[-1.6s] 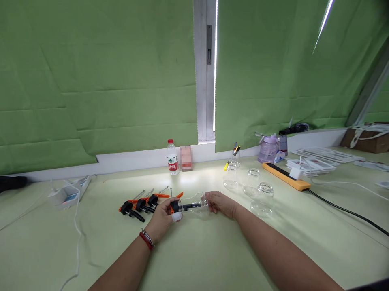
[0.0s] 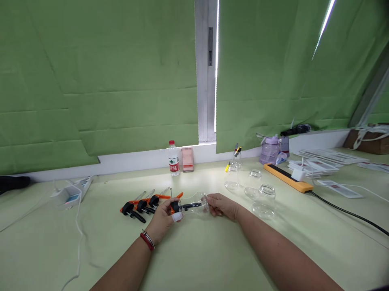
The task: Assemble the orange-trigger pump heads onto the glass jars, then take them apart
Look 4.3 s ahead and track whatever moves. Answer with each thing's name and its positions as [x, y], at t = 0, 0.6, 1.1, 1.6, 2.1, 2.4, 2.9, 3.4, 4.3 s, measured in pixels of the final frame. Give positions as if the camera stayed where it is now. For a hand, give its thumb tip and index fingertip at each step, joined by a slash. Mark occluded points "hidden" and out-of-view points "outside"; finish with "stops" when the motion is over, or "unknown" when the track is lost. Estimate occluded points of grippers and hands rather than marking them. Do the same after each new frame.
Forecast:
right hand: [207, 198]/[203, 205] [206, 207]/[200, 196] [206, 201]/[203, 205] [206, 200]/[201, 193] [207, 208]/[200, 195] [206, 199]/[200, 201] [207, 211]/[200, 191] [206, 198]/[200, 203] [206, 201]/[199, 199]

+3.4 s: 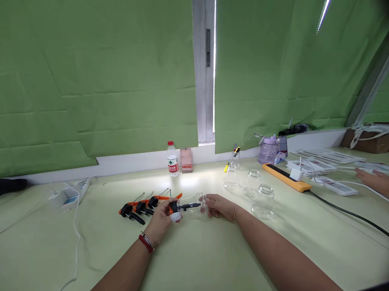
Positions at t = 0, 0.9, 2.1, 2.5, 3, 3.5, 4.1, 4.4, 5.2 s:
right hand: [205, 199]/[199, 203] [205, 202]/[198, 200] [206, 202]/[199, 196] [206, 210]/[199, 195] [205, 198]/[199, 200] [205, 204]/[199, 196] [205, 201]/[199, 197] [205, 199]/[198, 198] [205, 197]/[198, 200]

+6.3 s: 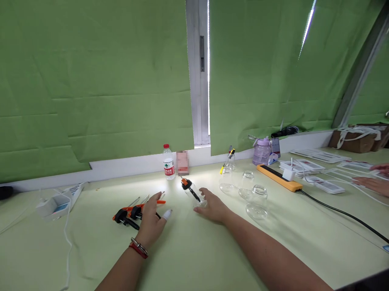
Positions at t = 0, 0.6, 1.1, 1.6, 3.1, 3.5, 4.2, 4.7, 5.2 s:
black pump head with orange trigger: [187, 185] [205, 174] [211, 169] stops
clear glass jar: [198, 199] [206, 188] [211, 182] stops
black pump head with orange trigger: [150, 209] [152, 207] [159, 209] [162, 214] [163, 213] [162, 212] [171, 214] stops
clear glass jar: [226, 179] [226, 179] [226, 179] [227, 174] [196, 198] [200, 204] [190, 208] stops
left hand: [168, 209]/[162, 193] [153, 210]/[151, 202] [163, 213]/[160, 204] [170, 214]/[165, 208] [166, 222]/[168, 206] [165, 219]/[167, 204] [175, 222]/[178, 205] stops
right hand: [196, 210]/[199, 190] [202, 194]/[211, 183] [205, 186]/[217, 180] [222, 178]/[231, 169] [202, 204]/[202, 187] [207, 200]/[205, 192] [198, 212]/[195, 198] [196, 200]/[195, 201] [199, 206]/[193, 195]

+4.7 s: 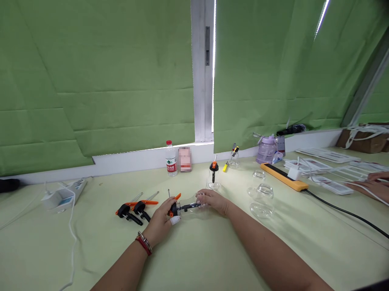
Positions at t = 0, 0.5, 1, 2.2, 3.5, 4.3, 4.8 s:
right hand: [199, 197]/[197, 198] [201, 203]/[195, 191] [202, 188]/[195, 198] [202, 206]/[196, 193] [200, 193]/[197, 201] [202, 190]/[197, 200] [200, 197]/[196, 200]

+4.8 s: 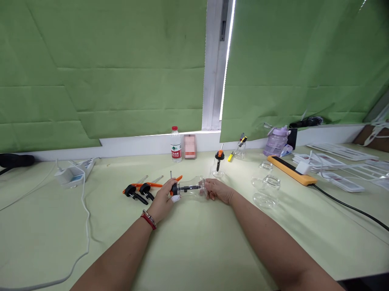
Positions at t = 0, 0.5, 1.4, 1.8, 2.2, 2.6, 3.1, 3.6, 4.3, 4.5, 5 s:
right hand: [204, 183]/[199, 186] [204, 186]/[198, 177] [206, 176]/[201, 190] [203, 187]/[198, 174] [205, 176]/[201, 192] [204, 187]/[198, 173] [204, 176]/[199, 187] [203, 186]/[198, 173] [203, 179]/[198, 173] [201, 183]/[197, 174] [201, 181]/[196, 177]

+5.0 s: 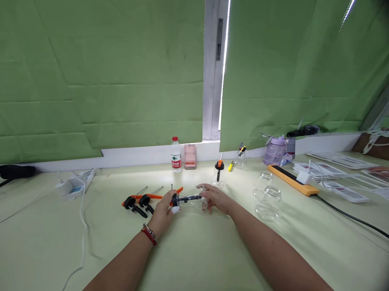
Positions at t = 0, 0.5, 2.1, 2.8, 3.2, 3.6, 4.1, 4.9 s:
black pump head with orange trigger: [174, 200] [177, 200] [236, 168] stops
clear glass jar: [195, 198] [197, 200] [234, 182] stops
black pump head with orange trigger: [144, 200] [144, 200] [156, 210] [159, 209] [158, 210] [163, 210] [161, 200] [165, 200]
clear glass jar: [269, 204] [269, 204] [269, 204] [269, 204] [262, 204] [241, 202] [200, 188] [206, 200]
left hand: [178, 206]/[179, 192] [176, 207]/[181, 192] [162, 197]/[159, 205] [165, 195]/[164, 199] [163, 220]/[169, 201] [168, 220]/[173, 207] [171, 205]/[168, 195] [174, 207]/[171, 195]
right hand: [202, 192]/[197, 188] [202, 205]/[197, 188] [229, 183]/[242, 173] [258, 179]/[264, 171] [261, 215]/[274, 199] [236, 215]/[243, 197] [200, 199]/[207, 182] [212, 196]/[211, 189]

